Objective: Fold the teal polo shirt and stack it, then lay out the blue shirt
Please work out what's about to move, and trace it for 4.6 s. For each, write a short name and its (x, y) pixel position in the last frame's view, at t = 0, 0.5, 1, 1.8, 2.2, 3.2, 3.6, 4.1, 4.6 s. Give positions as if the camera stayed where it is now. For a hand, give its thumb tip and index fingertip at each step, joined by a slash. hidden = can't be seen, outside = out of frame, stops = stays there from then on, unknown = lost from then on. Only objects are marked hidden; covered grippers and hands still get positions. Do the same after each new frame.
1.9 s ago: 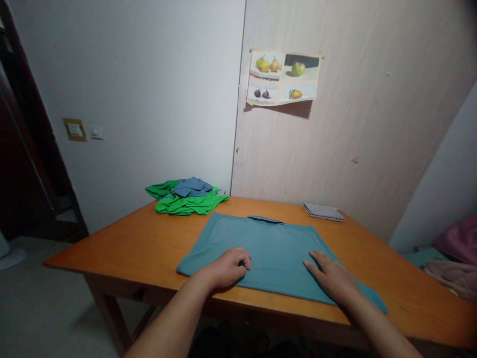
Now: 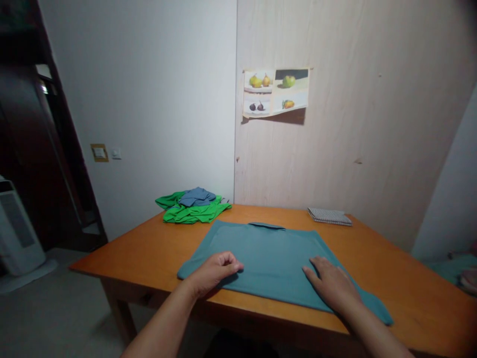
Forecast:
left hand: (241, 265)/(236, 270) (241, 260)/(237, 270) (226, 266)/(223, 251) (266, 231)/(265, 225) (268, 238)/(266, 230) unknown
right hand: (305, 269)/(311, 261) (304, 273)/(309, 261) (318, 278)/(323, 266) (293, 244)/(300, 238) (274, 228)/(280, 221) (294, 230)/(291, 232) (292, 232)/(293, 237) (292, 228)/(291, 230) (276, 238)/(279, 231)

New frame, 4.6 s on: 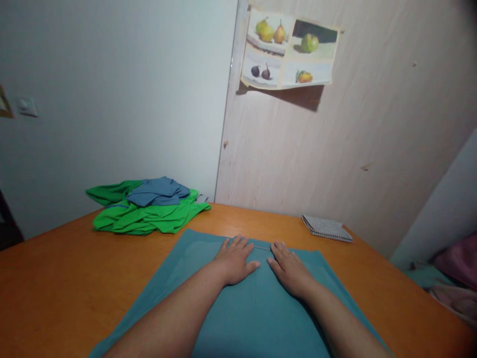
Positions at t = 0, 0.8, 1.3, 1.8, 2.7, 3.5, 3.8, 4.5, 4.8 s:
left hand: (261, 263)/(254, 246) (255, 257)/(244, 239) unknown
right hand: (268, 261)/(271, 247) (269, 263)/(271, 248) (269, 263)/(272, 247) (291, 245)/(290, 243) (298, 240)/(297, 241) (270, 254)/(270, 239) (265, 264)/(268, 248) stops

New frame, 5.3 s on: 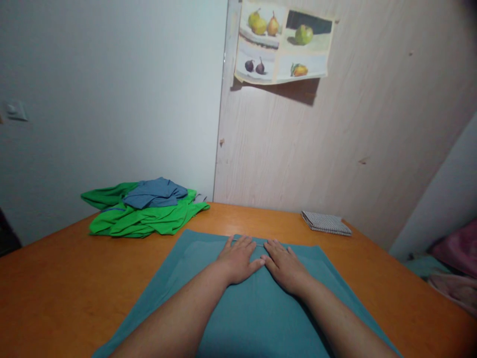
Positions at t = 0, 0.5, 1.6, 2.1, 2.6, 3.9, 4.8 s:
left hand: (266, 261)/(259, 245) (264, 260)/(252, 241) (259, 256)/(246, 238) (257, 257)/(242, 236) (238, 260)/(223, 241) (218, 266)/(207, 248) (222, 270)/(216, 250)
right hand: (264, 258)/(263, 245) (265, 257)/(272, 243) (270, 257)/(278, 243) (270, 258)/(277, 243) (269, 258)/(277, 243) (270, 256)/(278, 242) (240, 244)/(230, 239)

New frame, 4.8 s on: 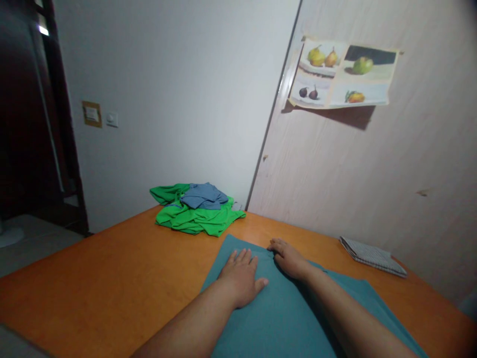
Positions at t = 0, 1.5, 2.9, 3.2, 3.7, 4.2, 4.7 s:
left hand: (268, 280)/(257, 258) (265, 275)/(252, 253) (263, 274)/(252, 252) (266, 276)/(254, 256) outside/(304, 311) outside/(266, 306) (252, 355)/(235, 299)
right hand: (278, 258)/(267, 250) (295, 273)/(303, 257) (380, 347)/(382, 325) (364, 357)/(364, 326) outside/(364, 327) outside/(353, 343) outside/(370, 333)

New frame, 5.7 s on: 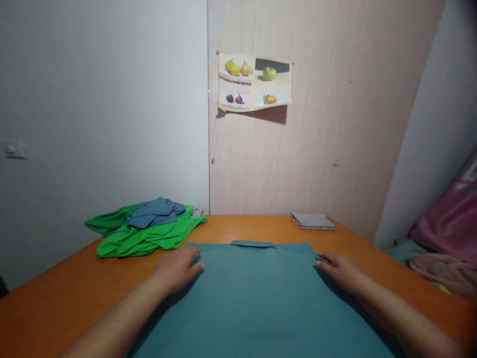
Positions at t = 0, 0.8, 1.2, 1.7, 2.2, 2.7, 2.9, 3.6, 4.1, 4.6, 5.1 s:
teal polo shirt: (255, 294) (255, 294) (254, 286) (254, 290) (256, 298) (268, 324) (266, 322) (263, 318) (268, 318) (265, 318) (261, 319)
right hand: (317, 262)/(315, 257) (284, 255)/(280, 243) (285, 255)/(282, 252) (286, 252)/(283, 249) (295, 250)/(293, 249) (331, 331)/(322, 320) (341, 334)/(329, 320) (390, 346)/(383, 329) (409, 341)/(392, 324) outside/(390, 350) (340, 278)/(327, 277)

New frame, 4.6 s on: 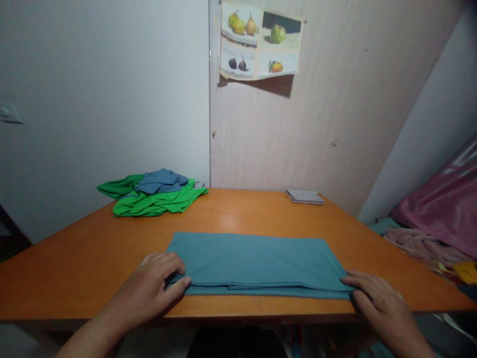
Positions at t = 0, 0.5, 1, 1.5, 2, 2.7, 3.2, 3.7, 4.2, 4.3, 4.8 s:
left hand: (186, 278)/(182, 279) (240, 236)/(239, 243) (267, 274)/(265, 246) (269, 276)/(264, 246) (272, 281)/(266, 247) (234, 264)/(219, 243) (205, 252)/(199, 240) (209, 261)/(199, 241) (224, 260)/(215, 241) (239, 263)/(232, 241) (242, 253)/(236, 236)
right hand: (355, 289)/(345, 281) (316, 231)/(307, 233) (270, 254)/(273, 240) (299, 257)/(309, 244) (298, 251)/(308, 240) unknown

